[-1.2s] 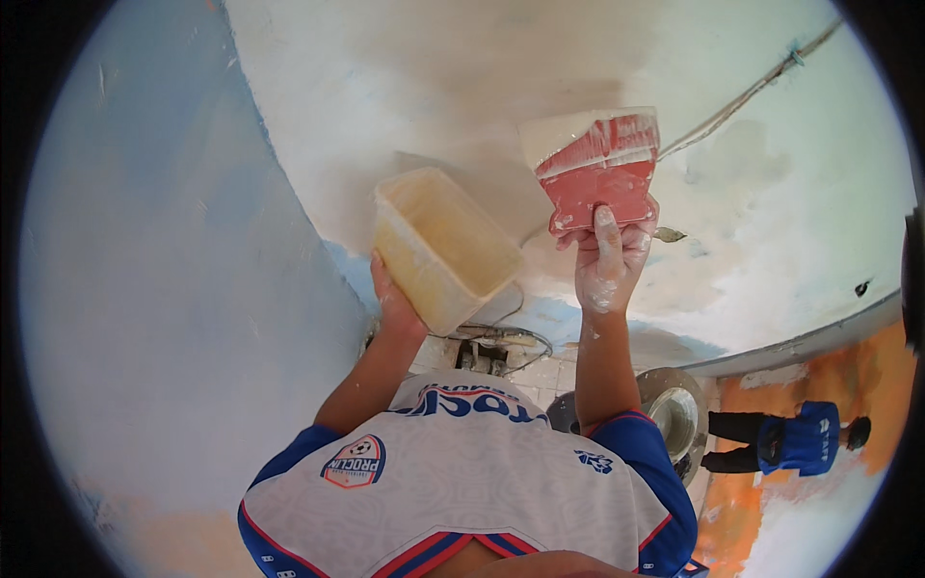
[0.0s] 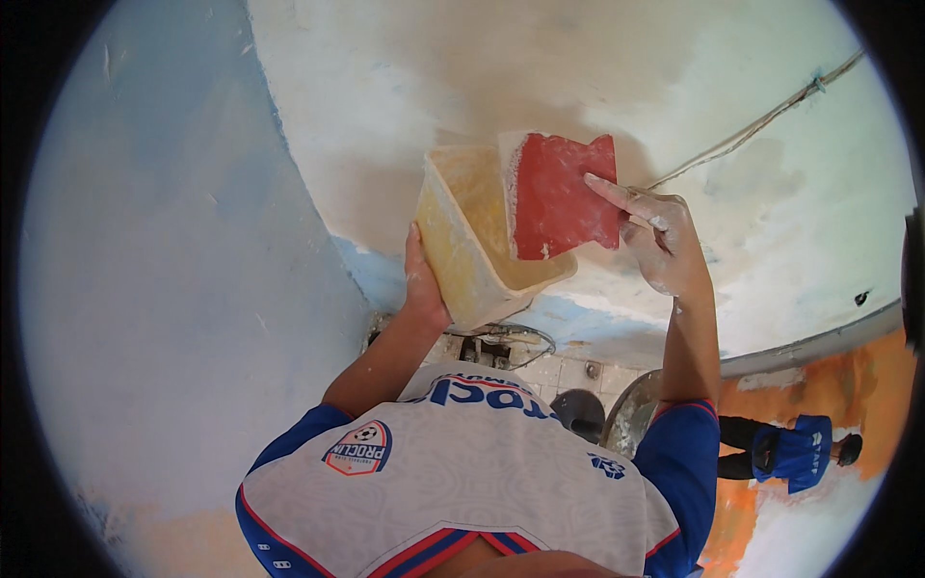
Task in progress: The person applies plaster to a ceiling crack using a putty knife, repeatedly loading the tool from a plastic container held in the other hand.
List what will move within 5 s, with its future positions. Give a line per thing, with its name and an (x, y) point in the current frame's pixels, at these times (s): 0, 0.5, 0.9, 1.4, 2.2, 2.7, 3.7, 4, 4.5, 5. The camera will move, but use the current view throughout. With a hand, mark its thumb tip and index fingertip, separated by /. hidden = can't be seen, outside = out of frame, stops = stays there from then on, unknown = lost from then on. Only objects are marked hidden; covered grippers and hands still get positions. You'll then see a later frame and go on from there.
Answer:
red putty knife: (558, 194) (551, 180) (621, 69) (693, 35) (648, 104) (641, 125) (674, 135) (668, 140) (675, 139) (653, 136)
yellowish plastic container: hidden (483, 229) (449, 257) (444, 269) (447, 275) hidden hidden (409, 286) (406, 281) (403, 276)
right hand: (628, 227)/(593, 183) (598, 188)/(595, 146) (667, 74)/(667, 54) (718, 50)/(717, 34) (690, 109)/(695, 92) (684, 129)/(689, 113) (697, 153)/(705, 141) (696, 154)/(703, 141) (695, 158)/(703, 147) (689, 144)/(698, 133)

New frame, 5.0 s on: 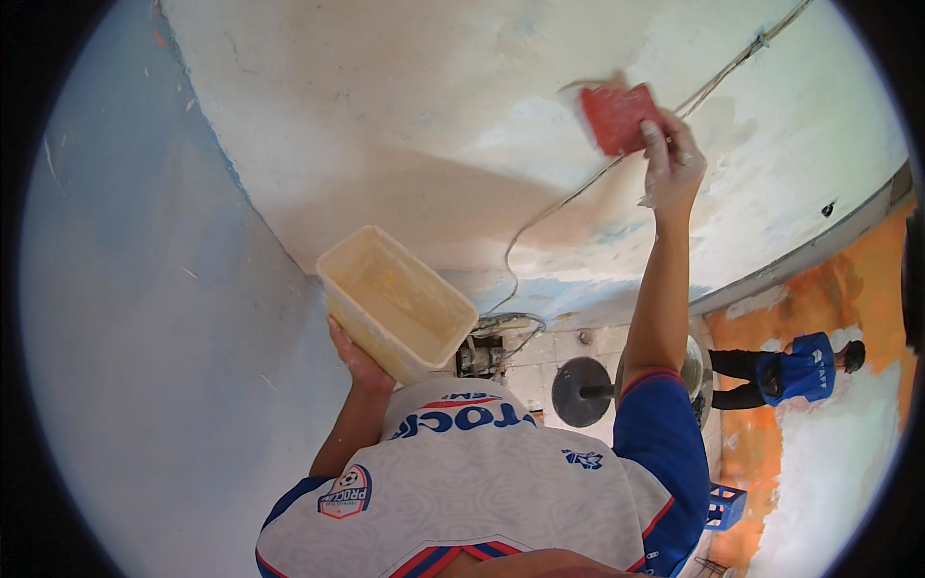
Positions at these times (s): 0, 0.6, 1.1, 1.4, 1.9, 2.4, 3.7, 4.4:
red putty knife: (619, 118) (579, 97) (688, 35) (690, 55) (706, 27) (696, 19) outside (617, 284)
yellowish plastic container: (396, 305) (388, 298) (393, 298) (396, 297) (396, 311) (397, 311) hidden (476, 305)
right hand: (657, 122)/(663, 109) (636, 92)/(641, 79) (699, 56)/(707, 46) (720, 77)/(732, 60) (722, 41)/(731, 29) (714, 29)/(725, 21) outside (640, 284)/(671, 292)

